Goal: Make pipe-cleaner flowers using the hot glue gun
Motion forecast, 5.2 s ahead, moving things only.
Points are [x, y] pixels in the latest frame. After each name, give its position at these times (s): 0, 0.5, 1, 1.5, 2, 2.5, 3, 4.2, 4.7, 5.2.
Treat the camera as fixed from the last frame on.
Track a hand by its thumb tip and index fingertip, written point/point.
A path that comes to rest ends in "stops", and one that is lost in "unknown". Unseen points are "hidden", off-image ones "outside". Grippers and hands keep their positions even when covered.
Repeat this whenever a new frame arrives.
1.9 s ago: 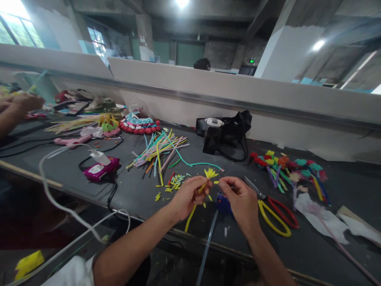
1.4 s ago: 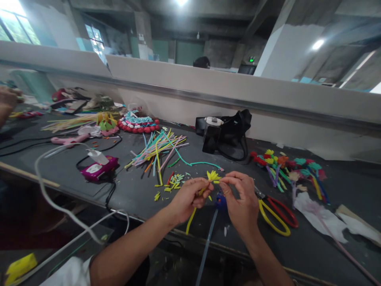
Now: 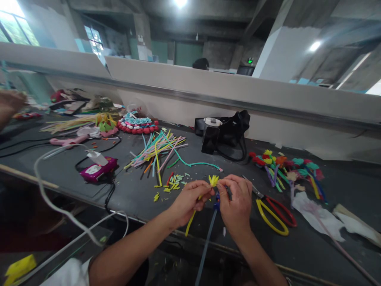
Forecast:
yellow pipe-cleaner flower with stem: [209, 188] [209, 188] [202, 182] [195, 175] [195, 174] [192, 173] [196, 177] [200, 180] [201, 180] [198, 178]
blue hot glue gun: [218, 204] [218, 204] [218, 204] [221, 204] [224, 206] [257, 188] [237, 194] [233, 197] [233, 197] [231, 200]
left hand: [212, 187]/[212, 194] [212, 187]/[212, 194] [205, 181]/[205, 186] [199, 174]/[200, 178] [198, 174]/[200, 178] [197, 172]/[194, 175] [199, 175]/[200, 180] [205, 179]/[203, 183] [204, 179]/[203, 183] [201, 178]/[201, 181]
right hand: [220, 184]/[219, 184] [219, 183]/[218, 184] [234, 181]/[232, 177] [223, 194]/[221, 192] [234, 215]/[229, 201] [252, 197]/[249, 193] [229, 201]/[226, 201] [224, 205]/[226, 209] [225, 205]/[227, 211] [224, 206]/[227, 206]

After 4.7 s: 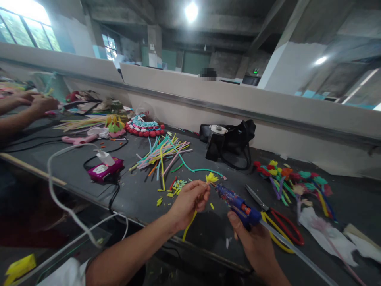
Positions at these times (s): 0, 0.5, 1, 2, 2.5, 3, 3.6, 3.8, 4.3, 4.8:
yellow pipe-cleaner flower with stem: [207, 187] [204, 185] [202, 184] [208, 188] [216, 193] [213, 191] [214, 194] [215, 195] stops
blue hot glue gun: [240, 207] [237, 210] [244, 214] stops
short yellow pipe-cleaner piece: [212, 206] [212, 206] [212, 206] [217, 196] [219, 198] [218, 196] [222, 195] [221, 194] hidden hidden
left hand: [210, 186]/[209, 190] [207, 184]/[207, 188] [205, 183]/[205, 187] [212, 187]/[210, 192] [222, 193]/[216, 201] [220, 192]/[213, 200] [218, 195]/[219, 202] [218, 195]/[219, 203] [219, 196]/[220, 205] [219, 199]/[221, 206]
right hand: [230, 214]/[232, 221] [229, 216]/[232, 216] [247, 222]/[249, 217] [220, 198]/[218, 199] [223, 198]/[224, 201] [222, 198]/[218, 200] [229, 198]/[226, 198] [227, 198]/[224, 197] [227, 197]/[226, 197] [228, 197]/[227, 199]

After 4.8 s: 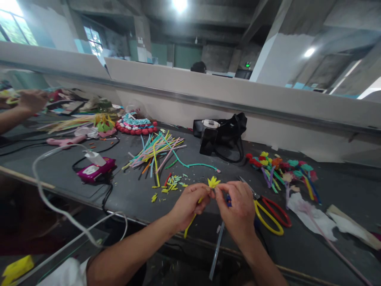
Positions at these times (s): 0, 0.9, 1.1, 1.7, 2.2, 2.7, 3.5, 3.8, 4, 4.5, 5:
yellow pipe-cleaner flower with stem: [208, 190] [207, 187] [204, 184] [205, 184] [210, 188] [216, 191] stops
left hand: [210, 191]/[213, 198] [208, 185]/[212, 193] [205, 184]/[208, 193] [205, 184]/[209, 192] [210, 190]/[214, 193] [215, 194]/[218, 199] [215, 195]/[217, 201] [214, 195]/[217, 200] [216, 197]/[218, 202] stops
right hand: [219, 189]/[219, 191] [224, 191]/[225, 188] [224, 190]/[225, 188] [216, 195]/[214, 195] [224, 198]/[228, 189] [226, 196]/[227, 192] [226, 197]/[226, 196] [225, 196]/[224, 196] [224, 199]/[226, 195] [225, 197]/[226, 194] [225, 194]/[224, 196]

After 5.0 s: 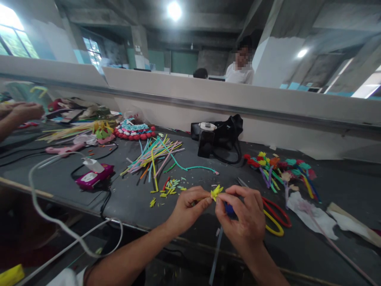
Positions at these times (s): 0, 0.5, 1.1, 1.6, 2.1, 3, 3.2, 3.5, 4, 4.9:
yellow pipe-cleaner flower with stem: [215, 194] [214, 199] [215, 197] [215, 197] [213, 197] [209, 198] [211, 194] [212, 195] [210, 192] [188, 183]
left hand: [214, 200]/[217, 205] [213, 204]/[219, 202] [213, 202]/[218, 200] [212, 201]/[217, 200] [209, 199]/[213, 201] [206, 199]/[207, 198] [207, 196]/[206, 196] [209, 198]/[207, 199] [208, 193]/[205, 198] [188, 182]/[188, 191]
right hand: [221, 196]/[220, 198] [228, 207]/[226, 202] [223, 202]/[222, 204] [222, 200]/[221, 204] [223, 201]/[220, 205] [230, 206]/[229, 204] [227, 205]/[227, 204] [223, 204]/[223, 202] [224, 200]/[224, 197] [222, 191]/[221, 190]

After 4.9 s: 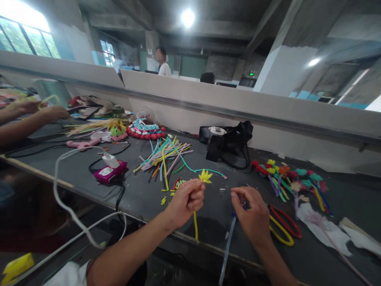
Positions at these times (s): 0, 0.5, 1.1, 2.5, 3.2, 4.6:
yellow pipe-cleaner flower with stem: [202, 184] [187, 177] [198, 182] [205, 179] [205, 183] [207, 184]
blue hot glue gun: [242, 207] [242, 207] [242, 207] [278, 206] [237, 206] [233, 204]
short yellow pipe-cleaner piece: hidden [195, 197] [205, 196] [207, 201] stops
left hand: [202, 182]/[202, 191] [189, 173]/[187, 180] [200, 180]/[201, 186] [209, 179]/[208, 180] [208, 184]/[207, 185] [210, 185]/[209, 187]
right hand: [234, 194]/[233, 193] [213, 197]/[210, 196] [209, 198]/[206, 200] [269, 206]/[268, 209] [230, 214]/[227, 211] [223, 214]/[229, 222]

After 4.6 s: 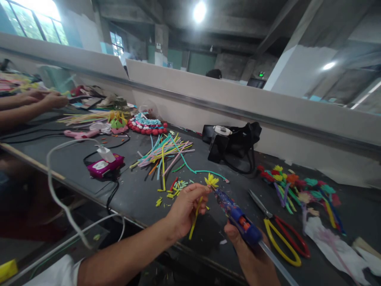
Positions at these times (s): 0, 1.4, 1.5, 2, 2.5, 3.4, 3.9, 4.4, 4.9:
yellow pipe-cleaner flower with stem: [207, 188] [197, 184] [199, 186] [210, 193] [219, 199] [219, 200] [218, 198] [210, 192] [211, 192]
blue hot glue gun: [237, 216] [229, 218] stops
short yellow pipe-cleaner piece: [207, 208] hidden hidden [228, 201] [226, 199] hidden hidden hidden hidden
left hand: [211, 190]/[209, 192] [199, 185]/[199, 188] [202, 188]/[201, 190] [214, 194]/[211, 197] [220, 201]/[218, 202] [220, 202]/[219, 205] [218, 200]/[217, 203] [213, 193]/[213, 197] [214, 192]/[212, 196]
right hand: [224, 227]/[231, 236] [208, 206]/[206, 206] [206, 205]/[204, 209] [233, 201]/[233, 202] [231, 201]/[232, 203] [231, 201]/[231, 205] [237, 202]/[236, 202] [233, 218]/[234, 204] [235, 222]/[231, 209]

